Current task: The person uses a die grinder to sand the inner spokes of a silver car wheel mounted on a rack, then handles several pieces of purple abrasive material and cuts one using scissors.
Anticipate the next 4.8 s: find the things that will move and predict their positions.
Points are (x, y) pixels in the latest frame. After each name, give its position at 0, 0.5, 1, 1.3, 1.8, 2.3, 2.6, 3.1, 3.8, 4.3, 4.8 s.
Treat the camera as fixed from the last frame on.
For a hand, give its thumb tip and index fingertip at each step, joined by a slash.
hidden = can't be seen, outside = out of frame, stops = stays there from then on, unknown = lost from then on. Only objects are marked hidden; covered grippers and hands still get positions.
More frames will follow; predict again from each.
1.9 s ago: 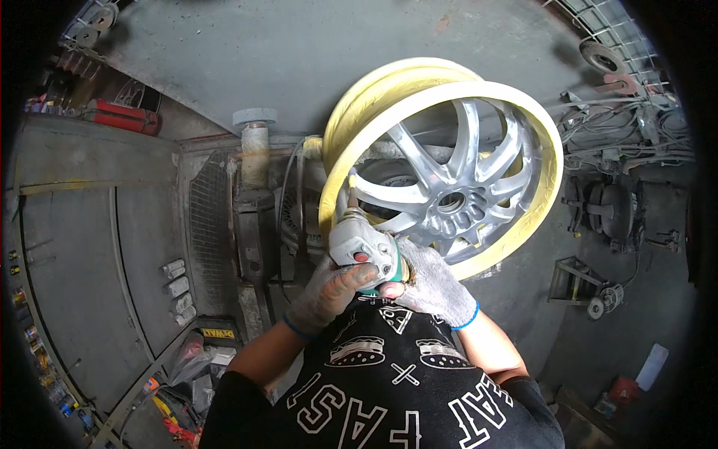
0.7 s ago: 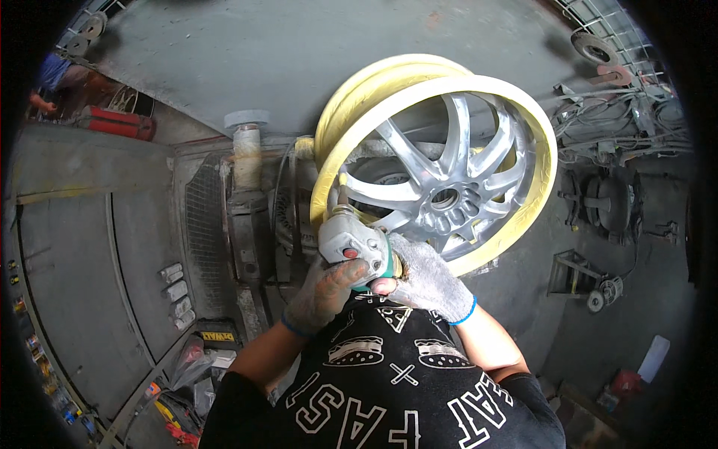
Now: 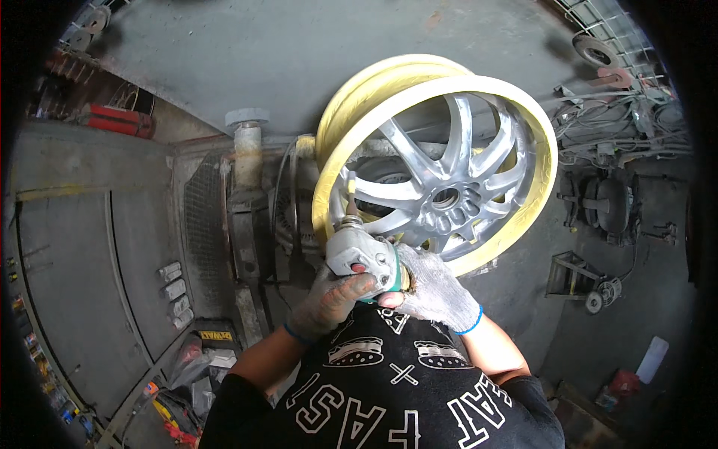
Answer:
white and teal die grinder: (361, 256) (358, 257) (362, 259) (356, 256) (361, 262) (370, 257) (391, 263) (420, 266) (423, 273) (413, 286) (411, 265)
left hand: (369, 281)/(374, 245) (367, 282)/(373, 246) (369, 283)/(372, 250) (356, 279)/(363, 253) (370, 287)/(372, 251) (380, 277)/(384, 248) (403, 287)/(408, 265) (426, 327)/(440, 305) (408, 267)/(431, 291) (416, 332)/(434, 296) (404, 255)/(417, 281)
right hand: (376, 307)/(385, 251) (373, 309)/(381, 253) (376, 310)/(386, 256) (374, 308)/(382, 257) (377, 315)/(383, 255) (383, 306)/(388, 254) (408, 317)/(403, 260) (413, 303)/(421, 257) (403, 329)/(421, 264) (391, 335)/(414, 270) (386, 318)/(413, 255)

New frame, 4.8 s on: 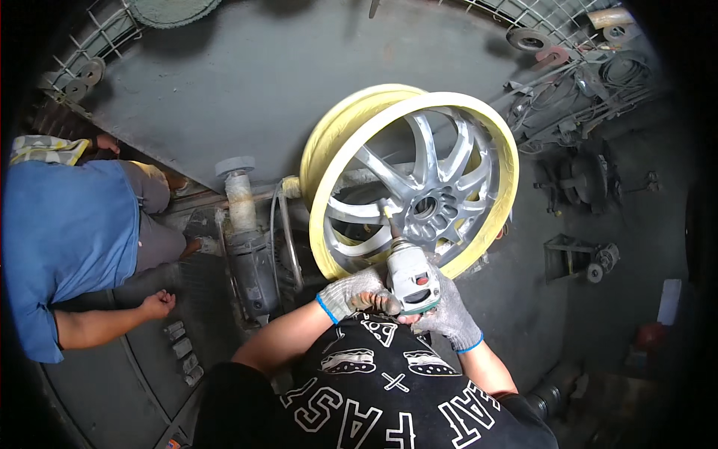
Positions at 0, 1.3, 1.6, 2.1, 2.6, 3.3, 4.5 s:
white and teal die grinder: (411, 274) (392, 280) (380, 282) (413, 276) (439, 264) (419, 283) (386, 286)
left hand: (403, 267)/(419, 290) (377, 308)/(407, 276) (371, 313)/(400, 295) (415, 303)/(430, 272) (424, 260)/(437, 255) (411, 272)/(433, 279) (370, 316)/(409, 281)
right hand: (397, 323)/(410, 264) (386, 327)/(398, 266) (380, 325)/(391, 264) (404, 323)/(409, 267) (426, 314)/(431, 266) (406, 324)/(413, 277) (382, 331)/(400, 271)

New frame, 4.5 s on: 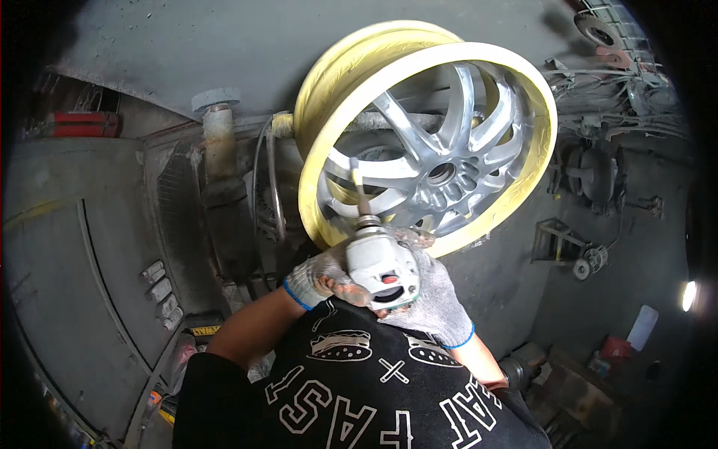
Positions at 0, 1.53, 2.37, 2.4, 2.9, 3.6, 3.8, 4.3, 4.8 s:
white and teal die grinder: (379, 264) (360, 269) (350, 271) (352, 271) (349, 259) (385, 263) (364, 248) (354, 240) (366, 259)
left hand: (359, 307)/(407, 259) (346, 257)/(379, 273) (320, 297)/(382, 247) (320, 298)/(383, 246) (323, 291)/(384, 234) (371, 296)/(411, 240) (346, 285)/(382, 231) (333, 255)/(362, 220) (352, 292)/(383, 234)
right hand: (370, 315)/(397, 244) (360, 303)/(379, 250) (352, 307)/(371, 246) (352, 308)/(372, 246) (353, 302)/(374, 237) (371, 315)/(392, 239) (357, 302)/(381, 229) (351, 293)/(370, 225) (361, 306)/(383, 233)

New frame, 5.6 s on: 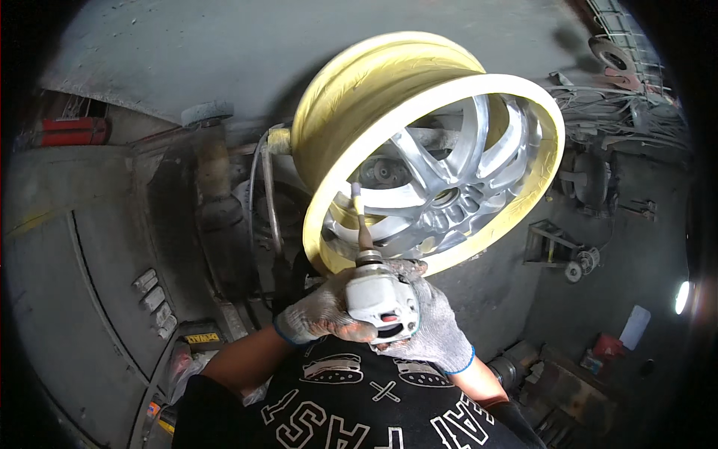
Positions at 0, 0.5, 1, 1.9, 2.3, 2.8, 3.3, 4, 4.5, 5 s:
white and teal die grinder: (379, 300) (375, 299) (369, 289) (358, 293) (366, 297) (362, 298) (366, 305) (357, 299) (357, 302) (352, 290)
left hand: (369, 337)/(396, 281) (366, 286)/(386, 269) (348, 293)/(374, 259) (333, 270)/(366, 258) (336, 283)/(379, 270) (339, 291)/(370, 266) (337, 297)/(373, 273) (328, 302)/(370, 266) (311, 316)/(373, 280) (339, 285)/(355, 256)
right hand: (375, 341)/(392, 277) (372, 337)/(374, 272) (364, 335)/(377, 251) (356, 336)/(367, 258) (364, 335)/(373, 262) (359, 345)/(373, 262) (364, 346)/(373, 268) (357, 329)/(362, 260) (358, 329)/(357, 264) (357, 331)/(369, 261)

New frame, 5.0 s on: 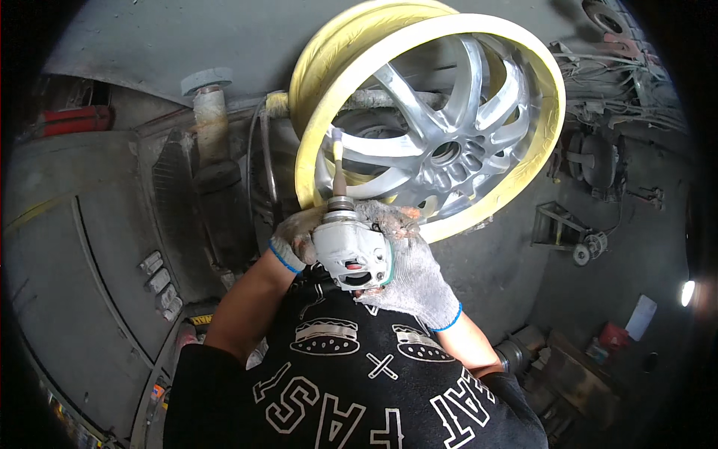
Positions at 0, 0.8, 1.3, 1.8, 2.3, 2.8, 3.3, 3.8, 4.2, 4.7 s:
white and teal die grinder: (350, 248) (362, 257) (374, 263) (385, 258) (422, 247) (461, 228) (453, 217) (444, 234) (443, 239) (413, 255)
left hand: (336, 242)/(355, 216) (351, 248)/(365, 223) (353, 255)/(384, 233) (356, 265)/(399, 240) (414, 246)/(438, 229) (455, 222)/(481, 233) (446, 265)/(461, 201) (431, 280)/(461, 231) (418, 271)/(442, 248) (397, 288)/(431, 250)
right hand: (354, 291)/(366, 213) (361, 298)/(382, 226) (369, 299)/(387, 230) (371, 307)/(397, 223) (397, 299)/(411, 240) (436, 288)/(445, 224) (473, 260)/(447, 212) (457, 285)/(433, 226) (455, 289)/(433, 236) (411, 311)/(414, 233)

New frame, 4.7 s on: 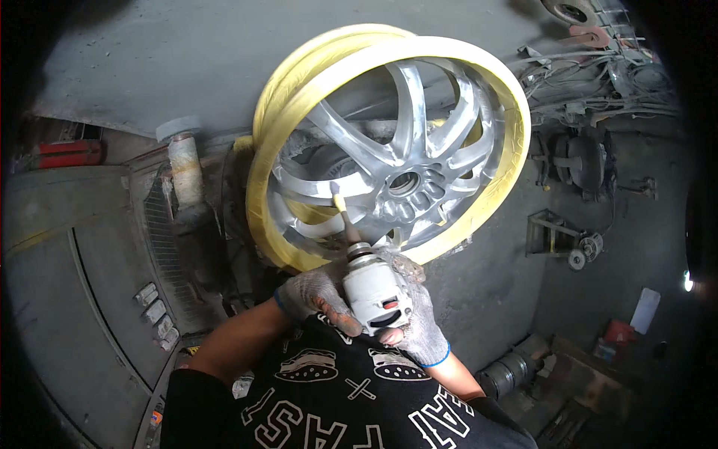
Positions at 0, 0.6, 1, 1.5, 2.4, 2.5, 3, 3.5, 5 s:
white and teal die grinder: (372, 290) (349, 297) (352, 301) (361, 294) (399, 267) (408, 259) (415, 255) (402, 263) (335, 280)
left hand: (354, 323)/(392, 283) (330, 344)/(384, 274) (325, 341)/(381, 281) (333, 337)/(402, 273) (381, 317)/(422, 251) (392, 298)/(423, 244) (398, 246)/(426, 238) (389, 311)/(416, 239) (317, 325)/(364, 276)
right hand: (372, 344)/(377, 267) (347, 356)/(360, 267) (345, 355)/(358, 271) (354, 350)/(372, 266) (402, 320)/(395, 261) (415, 309)/(403, 256) (433, 294)/(412, 249) (416, 313)/(399, 258) (335, 339)/(349, 256)

